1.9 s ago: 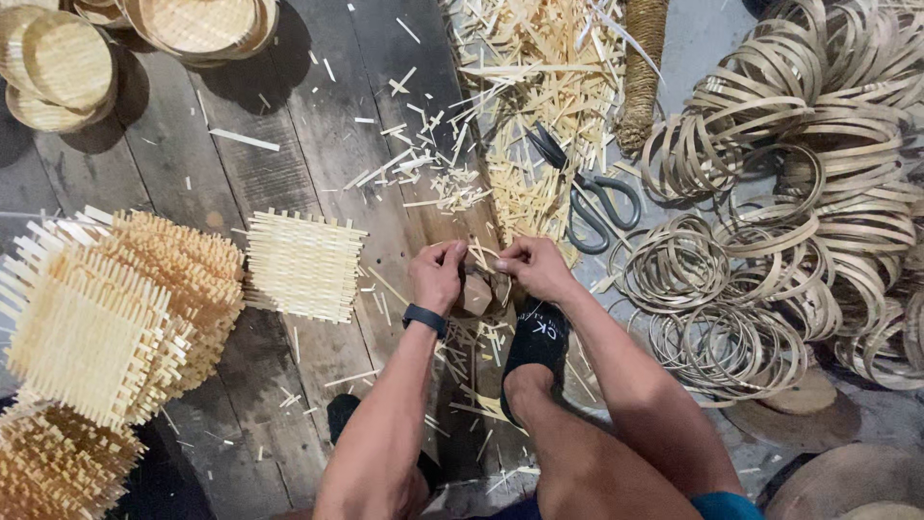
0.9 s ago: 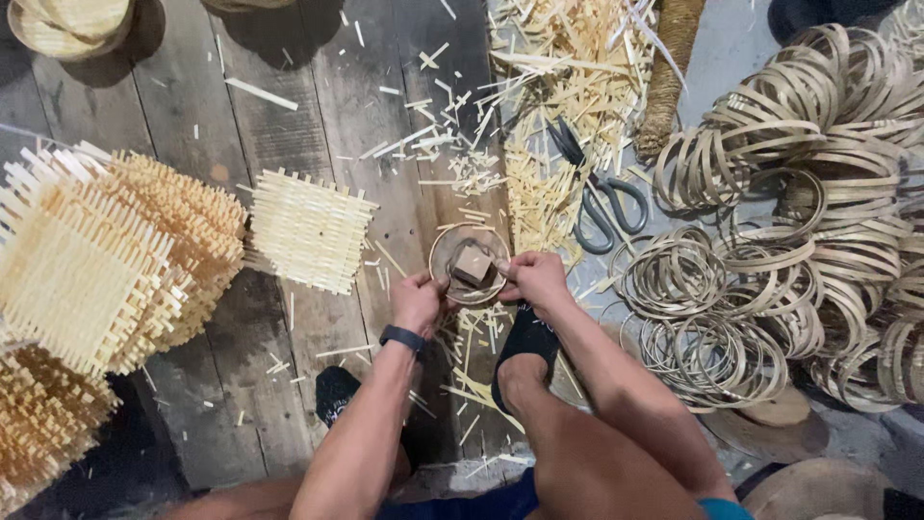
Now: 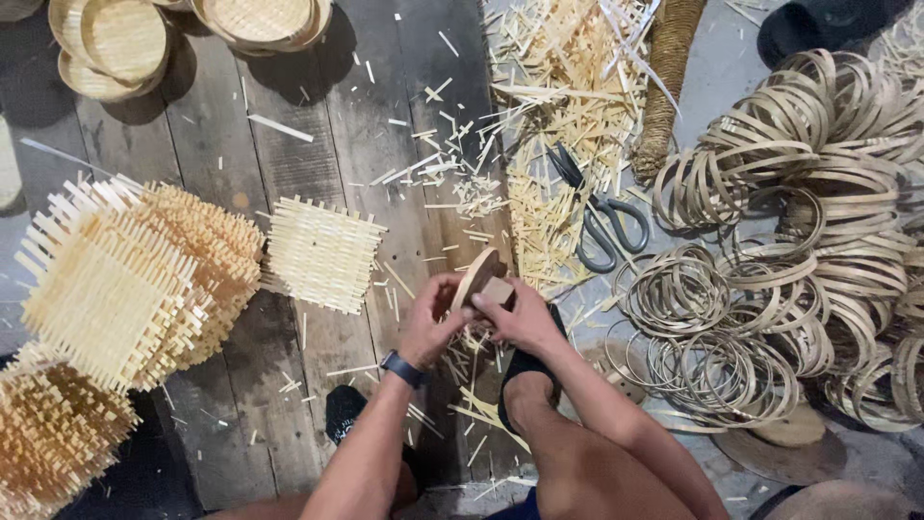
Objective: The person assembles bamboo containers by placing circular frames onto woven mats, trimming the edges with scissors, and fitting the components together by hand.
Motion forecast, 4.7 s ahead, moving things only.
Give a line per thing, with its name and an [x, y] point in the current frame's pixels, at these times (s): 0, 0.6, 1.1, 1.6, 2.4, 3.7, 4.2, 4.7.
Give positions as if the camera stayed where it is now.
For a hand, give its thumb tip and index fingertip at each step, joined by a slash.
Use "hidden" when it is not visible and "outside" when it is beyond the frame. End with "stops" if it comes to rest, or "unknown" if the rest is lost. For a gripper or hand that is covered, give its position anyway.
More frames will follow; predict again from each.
round wooden mold with block handle: [489, 285] [512, 279] [488, 278] [461, 259] [456, 258] hidden hidden hidden
small round bamboo basket: [472, 279] [416, 282] [131, 23] stops
woven bamboo piece: [323, 256] [323, 256] [323, 256] [321, 245] [332, 191] [445, 257] [458, 253] [471, 251]
left hand: [472, 304]/[465, 280] [391, 252]/[392, 260] [421, 263]/[425, 262] [341, 272]/[298, 294] [346, 243]/[332, 233] [419, 268]/[409, 256] [427, 265]/[408, 252] [387, 251]/[354, 238]
right hand: [482, 300]/[494, 288] [535, 284]/[532, 298] [511, 284]/[498, 288] [484, 268]/[483, 280] [505, 255]/[501, 258] [495, 262]/[507, 238] [514, 259]/[527, 238] [750, 278]/[756, 277]

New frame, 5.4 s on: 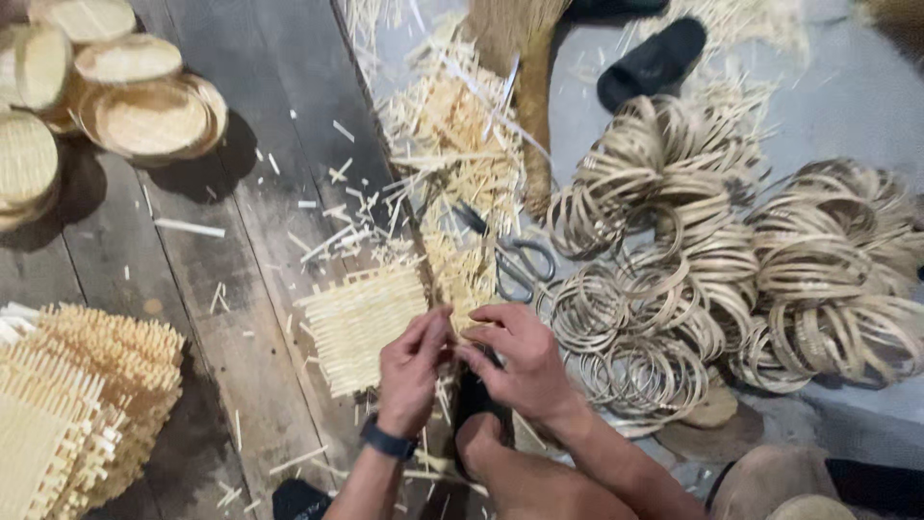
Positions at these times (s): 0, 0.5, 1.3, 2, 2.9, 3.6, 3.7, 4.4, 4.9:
thin bamboo hoop: [450, 347] [433, 432] [324, 347] [358, 357] [361, 317] [379, 311] stops
left hand: [440, 323]/[450, 312] [375, 333]/[405, 350] [223, 333]/[261, 348] [331, 326]/[326, 356] [307, 301]/[317, 324] [339, 320]/[336, 317] [340, 317]/[335, 314] [349, 321]/[342, 314] [348, 317]/[341, 313]
right hand: [466, 348]/[467, 322] [405, 387]/[406, 375] [378, 296]/[369, 307] [367, 314]/[416, 329] [391, 270]/[394, 294] [410, 294]/[416, 284] [411, 293]/[416, 283] [415, 295]/[419, 288] [417, 294]/[424, 288]

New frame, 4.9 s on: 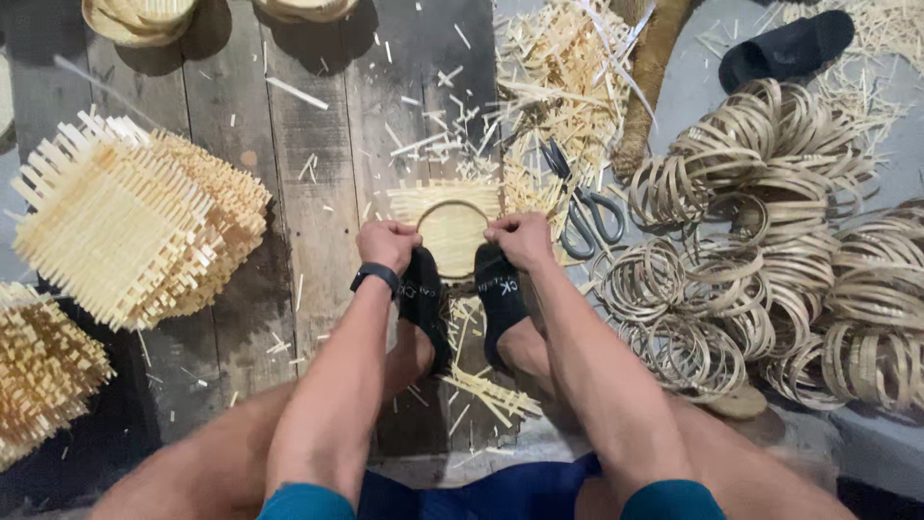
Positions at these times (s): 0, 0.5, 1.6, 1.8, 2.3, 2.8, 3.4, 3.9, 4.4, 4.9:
round wooden mold with block handle: hidden hidden hidden hidden [448, 238] [459, 231] [457, 238] [469, 240] stops
woven bamboo piece: [449, 230] [464, 224] [454, 244] [452, 240] [450, 248] [465, 234] [459, 232] [471, 234] stops
large metal scissors: [576, 198] [576, 198] [576, 198] [576, 198] [576, 198] [565, 240] [559, 268] [532, 246] [530, 243] [520, 241]
left hand: [416, 237]/[411, 231] [460, 203]/[459, 195] [446, 204]/[445, 207] [445, 202]/[442, 201] [446, 285]/[454, 279] [461, 263]/[465, 225] [467, 254]/[448, 223] [479, 255]/[463, 225] [472, 258]/[463, 221] [476, 255]/[473, 221]
right hand: [489, 234]/[496, 230] [450, 261]/[447, 284] [474, 215]/[484, 230] [479, 212]/[490, 223] [617, 235]/[624, 228] [564, 274]/[575, 254] [554, 289]/[565, 272] [545, 271]/[561, 246] [538, 260]/[558, 243] [535, 251]/[553, 245]

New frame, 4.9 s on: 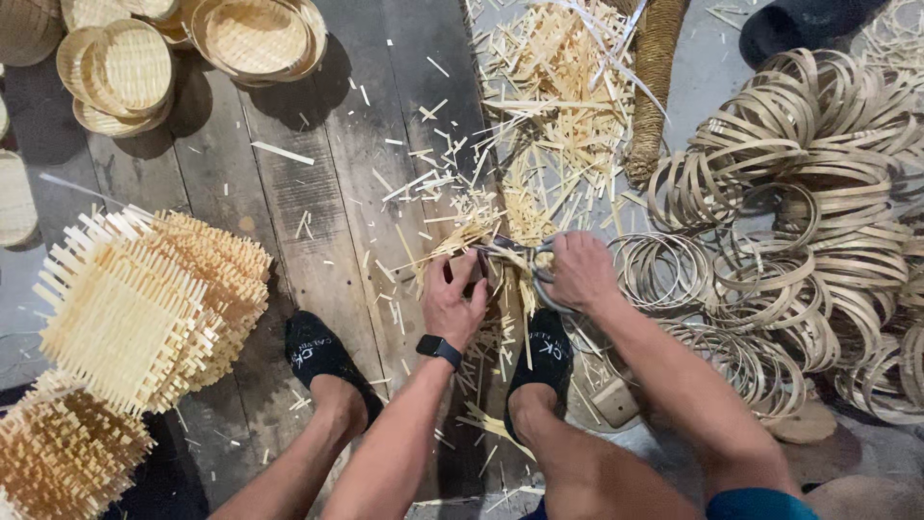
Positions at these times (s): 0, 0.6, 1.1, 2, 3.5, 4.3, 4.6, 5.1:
round wooden mold with block handle: [465, 270] [458, 273] [461, 276] [458, 278] [464, 286] [453, 278] [454, 283] [478, 285]
woven bamboo piece: [468, 266] [459, 272] [460, 276] [457, 277] [463, 285] [457, 278] [457, 283] [478, 281]
large metal scissors: [533, 256] [550, 257] [543, 258] [543, 263] [542, 243] [628, 160] [554, 203] [535, 204]
bunch of bamboo trimmings: [527, 220] [527, 220] [527, 220] [527, 220] [534, 231] [582, 119] [550, 98] [550, 98]
left hand: [480, 282]/[471, 249] [468, 298]/[465, 260] [480, 298]/[473, 265] [476, 302]/[462, 260] [453, 301]/[469, 269] [459, 285]/[436, 262] [438, 255]/[425, 250] [458, 247]/[456, 245]
right hand: [549, 266]/[570, 257] [566, 267]/[582, 258] [570, 273]/[580, 256] [558, 272]/[579, 257] [564, 259]/[583, 258] [627, 178]/[653, 173] [551, 238]/[569, 220] [504, 265]/[508, 266]

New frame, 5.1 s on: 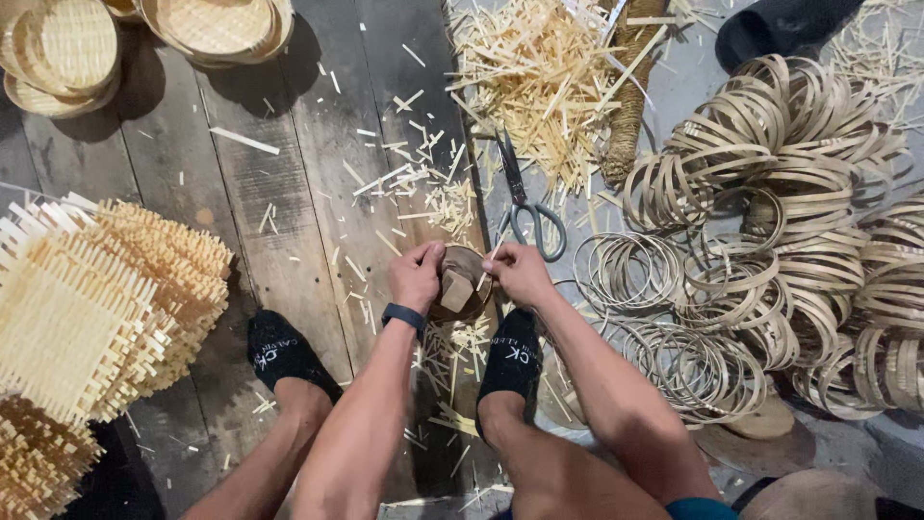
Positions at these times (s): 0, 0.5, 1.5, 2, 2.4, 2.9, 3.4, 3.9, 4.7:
round wooden mold with block handle: [459, 285] [450, 280] [442, 306] [467, 302] [438, 292] [420, 273] stops
woven bamboo piece: [459, 282] [453, 282] [449, 285] [185, 121] [90, 41] stops
square woven bamboo mat: hidden hidden hidden hidden hidden [50, 308] [39, 317] outside [93, 241]
square woven bamboo mat: hidden hidden hidden hidden hidden hidden hidden [34, 304] [216, 246]
left hand: [439, 247]/[437, 244] [417, 292]/[428, 291] [416, 280]/[426, 298] [143, 195]/[171, 177] [432, 284]/[433, 286] [178, 331]/[50, 314] [134, 354]/[80, 332] [13, 337]/[15, 341] [159, 267]/[180, 266]
right hand: [485, 264]/[489, 266] [482, 285]/[481, 292] [432, 324]/[449, 294] [487, 298]/[485, 286] [473, 284]/[457, 281] [457, 281]/[454, 297] [467, 278]/[464, 299] [467, 277]/[465, 295] [489, 269]/[477, 276]

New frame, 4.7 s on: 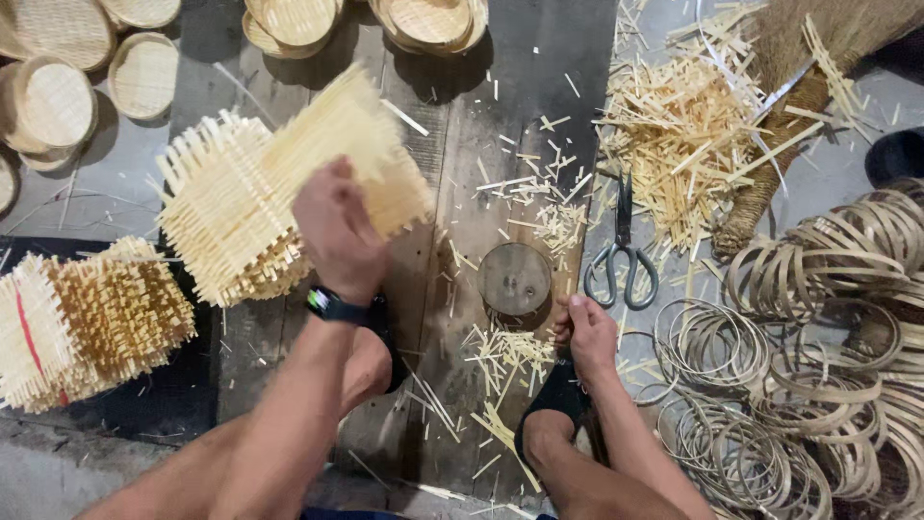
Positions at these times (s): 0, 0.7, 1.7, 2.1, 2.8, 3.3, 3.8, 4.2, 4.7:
square woven bamboo mat: [332, 144] [519, 280] [521, 271] [561, 280] stops
square woven bamboo mat: [384, 188] [409, 192] stops
thin bamboo hoop: hidden hidden hidden [722, 349] [629, 344] [595, 372] [573, 356] [588, 347] [590, 298]
left hand: [348, 186]/[357, 192] [479, 278]/[470, 270] [484, 272]/[461, 255] [477, 247]/[445, 222] [613, 312]/[625, 324] [574, 303]/[594, 304] [565, 272]/[558, 328] [570, 267]/[584, 294] [565, 236]/[562, 253]
right hand: [575, 299]/[559, 302] [544, 293]/[553, 279] [597, 294]/[606, 287] [690, 352]/[703, 349] [637, 356]/[669, 317] [607, 325]/[606, 309] [584, 350]/[592, 347] [604, 305]/[611, 285] [635, 248]/[624, 288]

